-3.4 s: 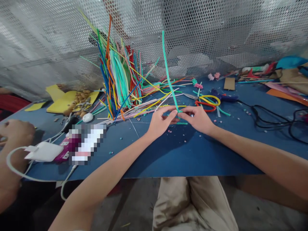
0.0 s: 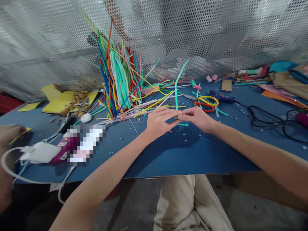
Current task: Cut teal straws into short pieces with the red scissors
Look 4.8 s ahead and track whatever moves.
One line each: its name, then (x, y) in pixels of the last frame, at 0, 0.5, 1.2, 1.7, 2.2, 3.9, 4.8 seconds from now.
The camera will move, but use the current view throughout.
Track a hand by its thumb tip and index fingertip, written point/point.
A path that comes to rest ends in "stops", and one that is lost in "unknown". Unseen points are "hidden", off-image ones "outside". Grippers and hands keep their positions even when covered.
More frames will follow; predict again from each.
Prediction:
long teal fuzzy straw: (176, 83) (188, 66) (185, 85) (221, 74) (209, 82) (143, 48) (216, 60)
left hand: (181, 120)/(182, 114) (182, 116)/(183, 109) (180, 117)/(180, 112) (178, 118)/(176, 116) (174, 112)/(173, 112) (156, 97)/(153, 94) (151, 114)/(149, 104)
right hand: (178, 119)/(175, 119) (179, 113)/(178, 113) (180, 118)/(177, 117) (186, 104)/(184, 105) (183, 109)/(183, 106) (167, 100)/(164, 95) (185, 105)/(186, 107)

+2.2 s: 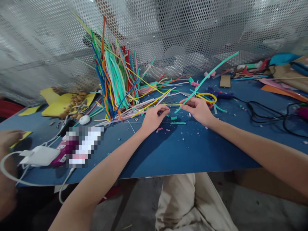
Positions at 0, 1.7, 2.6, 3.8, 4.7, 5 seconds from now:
long teal fuzzy straw: (205, 79) (135, 47) (211, 56) (224, 94) (221, 93) (221, 94)
left hand: (171, 111)/(170, 112) (152, 96)/(149, 94) (147, 115)/(145, 104) (97, 144)/(92, 129) (96, 146)/(90, 130) (94, 149)/(94, 137)
right hand: (180, 107)/(180, 105) (164, 99)/(161, 94) (182, 103)/(183, 105) (189, 119)/(190, 120) stops

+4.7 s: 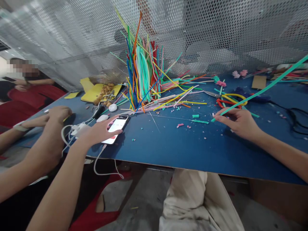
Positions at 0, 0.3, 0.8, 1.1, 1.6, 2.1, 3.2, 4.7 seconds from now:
long teal fuzzy straw: (260, 92) (260, 94) (258, 81) (243, 53) (259, 67) (277, 71) (192, 68) (241, 64)
scissors with red and yellow handles: (224, 99) (224, 99) (224, 99) (224, 99) (224, 99) (224, 99) (223, 94) (208, 112)
left hand: (122, 130)/(118, 116) (121, 132)/(120, 122) (139, 104)/(139, 97) (199, 111)/(197, 104) (201, 116)/(201, 108) (202, 118)/(200, 114) (184, 102)/(182, 98) (190, 104)/(184, 95)
right hand: (216, 118)/(215, 119) (216, 118)/(215, 119) (203, 116)/(203, 118) (197, 111)/(197, 112) (201, 113)/(199, 116) (202, 109)/(199, 110) (226, 99)/(227, 94) (199, 119)/(210, 119)

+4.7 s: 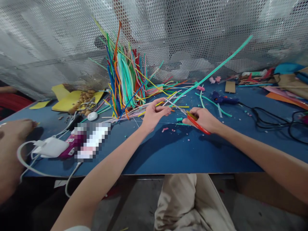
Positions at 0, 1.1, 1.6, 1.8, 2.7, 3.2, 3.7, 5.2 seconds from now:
long teal fuzzy straw: (213, 73) (227, 87) (214, 84) (216, 82) (197, 109) (197, 109) (197, 109) (200, 81)
scissors with red and yellow handles: (190, 116) (187, 119) (187, 120) (187, 120) (191, 108) (198, 95) (199, 97) (199, 97)
left hand: (172, 109)/(167, 101) (171, 113)/(167, 100) (171, 113)/(167, 101) (171, 114)/(168, 102) (170, 108)/(167, 101) (172, 111)/(171, 107) (175, 113)/(174, 111) (178, 115)/(180, 111)
right hand: (182, 123)/(192, 122) (182, 126)/(190, 124) (181, 127)/(190, 124) (179, 128)/(190, 124) (185, 117)/(191, 115) (198, 95)/(201, 94) (208, 107)/(210, 107) (184, 113)/(185, 115)

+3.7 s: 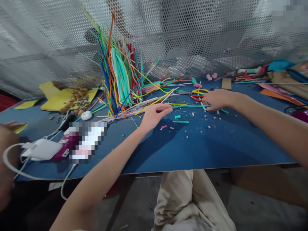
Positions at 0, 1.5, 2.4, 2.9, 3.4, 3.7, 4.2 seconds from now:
long teal fuzzy straw: (195, 106) (198, 78) (216, 87) (218, 94) (222, 96) (210, 84) (200, 72)
left hand: (173, 110)/(172, 108) (176, 113)/(178, 109) (174, 112)/(172, 108) (174, 109)/(173, 110) (181, 115)/(177, 113) (183, 117)/(179, 120) (184, 119)/(180, 122)
right hand: (205, 104)/(207, 104) (182, 110)/(183, 112) (183, 118)/(183, 118) (181, 111)/(180, 111) (179, 112)/(178, 112) (178, 113)/(177, 114) (178, 114)/(178, 116)

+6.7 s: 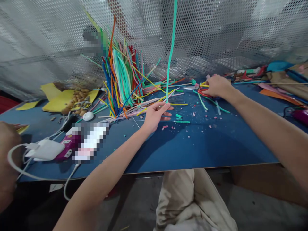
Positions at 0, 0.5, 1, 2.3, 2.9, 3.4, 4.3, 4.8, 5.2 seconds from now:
long teal fuzzy straw: (171, 51) (177, 59) (179, 62) (185, 85) (178, 97) (178, 97) (204, 67) (228, 99) (217, 95)
scissors with red and yellow handles: (200, 87) (204, 103) (192, 109) (189, 115) (208, 101) (196, 95) (200, 95) stops
short teal straw piece: hidden hidden hidden hidden (168, 103) (170, 105) (179, 113) (178, 114) (178, 114)
left hand: (171, 104)/(169, 105) (170, 103)/(169, 104) (173, 106)/(172, 108) (176, 110)/(174, 112) (171, 104)/(171, 107) (172, 107)/(172, 109) (179, 115)/(178, 115) (177, 110)/(177, 112) (179, 109)/(178, 111)
right hand: (201, 91)/(207, 86) (199, 112)/(201, 106) (187, 120)/(190, 113) (185, 124)/(191, 121) (205, 109)/(211, 108) (193, 99)/(199, 97) (187, 101)/(191, 105) (185, 106)/(184, 106) (182, 110)/(183, 111)

